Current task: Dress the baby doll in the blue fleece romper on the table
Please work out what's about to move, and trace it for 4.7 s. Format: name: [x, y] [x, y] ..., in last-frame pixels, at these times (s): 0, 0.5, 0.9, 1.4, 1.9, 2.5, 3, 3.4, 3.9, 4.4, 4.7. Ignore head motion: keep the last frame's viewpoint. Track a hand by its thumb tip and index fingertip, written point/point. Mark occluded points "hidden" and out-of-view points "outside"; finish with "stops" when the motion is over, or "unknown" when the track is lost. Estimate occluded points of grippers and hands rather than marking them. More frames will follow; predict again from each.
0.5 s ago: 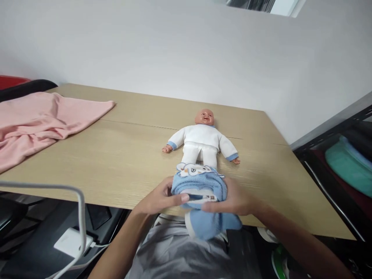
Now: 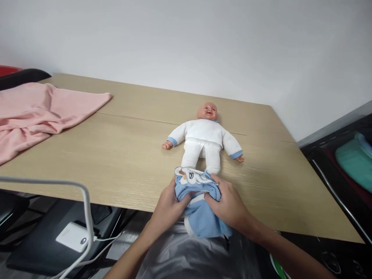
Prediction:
blue fleece romper: [200, 200] [201, 180] [197, 198] [198, 200] [201, 178] [205, 168] [210, 171] [212, 171] [216, 174] [218, 168] [219, 163]
baby doll: [203, 141] [204, 134] [204, 135] [203, 135] [204, 135] [207, 134] stops
left hand: [190, 191]/[189, 178] [192, 175]/[190, 161] [186, 185]/[185, 182] [183, 190]/[184, 183] [184, 175]/[186, 171] [182, 153]/[181, 155] [209, 160]/[208, 151] [217, 152]/[214, 153] [217, 160]/[224, 156] [214, 162]/[212, 167] [218, 157]/[222, 164]
right hand: [206, 192]/[201, 181] [205, 172]/[204, 170] [198, 187]/[196, 176] [202, 191]/[197, 174] [203, 176]/[202, 167] [213, 166]/[213, 158] [222, 161]/[214, 154] [219, 180]/[222, 177] [231, 192]/[219, 184] unknown

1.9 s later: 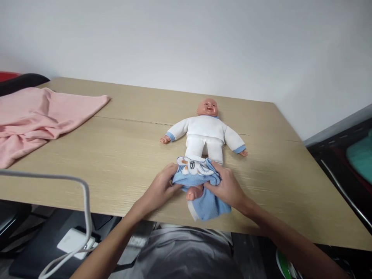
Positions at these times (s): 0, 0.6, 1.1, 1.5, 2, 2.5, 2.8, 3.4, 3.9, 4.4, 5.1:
blue fleece romper: [202, 183] [206, 173] [212, 176] [214, 176] [218, 180] [220, 173] [221, 167] [222, 167] [225, 187] [225, 186] [224, 171]
left hand: [184, 180]/[186, 175] [181, 157]/[180, 159] [210, 165]/[209, 154] [219, 156]/[216, 156] [219, 164]/[227, 160] [215, 167]/[213, 172] [220, 162]/[224, 168] [219, 184]/[222, 178] [211, 184]/[212, 174] [214, 185]/[220, 171] [220, 179]/[218, 174]
right hand: [204, 181]/[203, 171] [215, 170]/[214, 162] [224, 166]/[216, 157] [221, 187]/[224, 182] [234, 200]/[222, 190] unknown

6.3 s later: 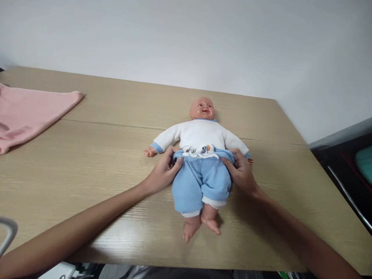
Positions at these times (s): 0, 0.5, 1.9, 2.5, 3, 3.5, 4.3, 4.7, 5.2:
blue fleece romper: [202, 175] [202, 167] [202, 168] [203, 162] [202, 163] [203, 150] [202, 163] stops
left hand: [184, 158]/[181, 160] [187, 143]/[184, 146] [183, 145]/[183, 147] [186, 142]/[180, 136] unknown
right hand: [222, 158]/[223, 159] [221, 147]/[221, 151] [228, 149]/[223, 148] [232, 145]/[233, 145] [231, 147]/[231, 145] [233, 142]/[230, 150] [224, 148]/[226, 148] [222, 140]/[223, 144] [229, 147]/[223, 146]

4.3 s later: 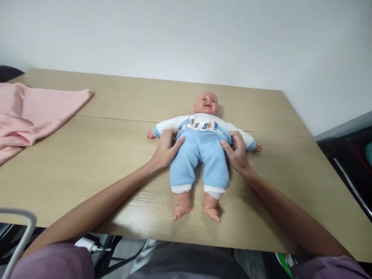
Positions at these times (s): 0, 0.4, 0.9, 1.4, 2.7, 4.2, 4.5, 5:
blue fleece romper: [200, 153] [200, 152] [202, 153] [202, 155] [197, 155] [192, 156] stops
baby doll: [202, 141] [201, 141] [202, 142] [202, 143] [197, 143] [193, 145] [193, 145] [191, 143]
left hand: [184, 136]/[181, 132] [184, 131]/[178, 131] [181, 138]/[183, 138] [180, 138]/[181, 138] [179, 133]/[175, 140] [171, 139]/[169, 138] [159, 140]/[160, 139] [162, 117]/[163, 125]
right hand: [221, 139]/[224, 139] [219, 131]/[221, 135] [227, 137]/[221, 138] [226, 136]/[223, 137] [219, 128]/[222, 135] [179, 117]/[165, 112] [182, 121]/[166, 122] [178, 122]/[185, 125]

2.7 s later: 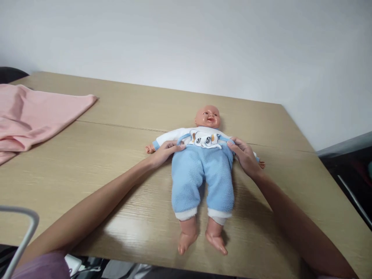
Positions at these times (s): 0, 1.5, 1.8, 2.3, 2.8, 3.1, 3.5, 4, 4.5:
left hand: [186, 146]/[181, 152] [177, 151]/[176, 150] [166, 153]/[167, 152] [169, 128]/[168, 136] [179, 125]/[177, 130] [187, 127]/[184, 128] [188, 125]/[184, 126] [193, 126]/[191, 128] [190, 120]/[194, 120]
right hand: [227, 142]/[229, 149] [186, 128]/[173, 123] [189, 133]/[173, 133] [186, 135]/[192, 138] [197, 127]/[203, 132] [200, 127]/[206, 133] [201, 131]/[207, 132] [209, 135]/[212, 137] [230, 141]/[232, 138]

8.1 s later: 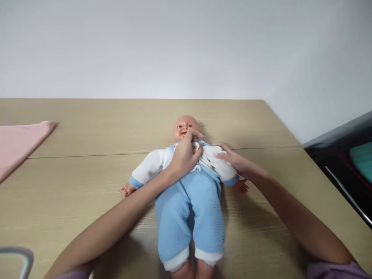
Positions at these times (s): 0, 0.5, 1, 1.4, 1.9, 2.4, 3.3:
blue fleece romper: [191, 201] [191, 203] [189, 200] [195, 195] stops
left hand: [200, 145]/[201, 137] [206, 147]/[204, 142] [171, 158]/[172, 159] [167, 169]/[168, 171] [166, 164]/[168, 160] [182, 262]/[174, 250] outside/[196, 261]
right hand: [213, 155]/[211, 147] [229, 161]/[228, 149] [218, 172]/[219, 177] [218, 163]/[220, 161] [220, 186]/[217, 177] outside/[191, 248] [217, 277]/[236, 239]

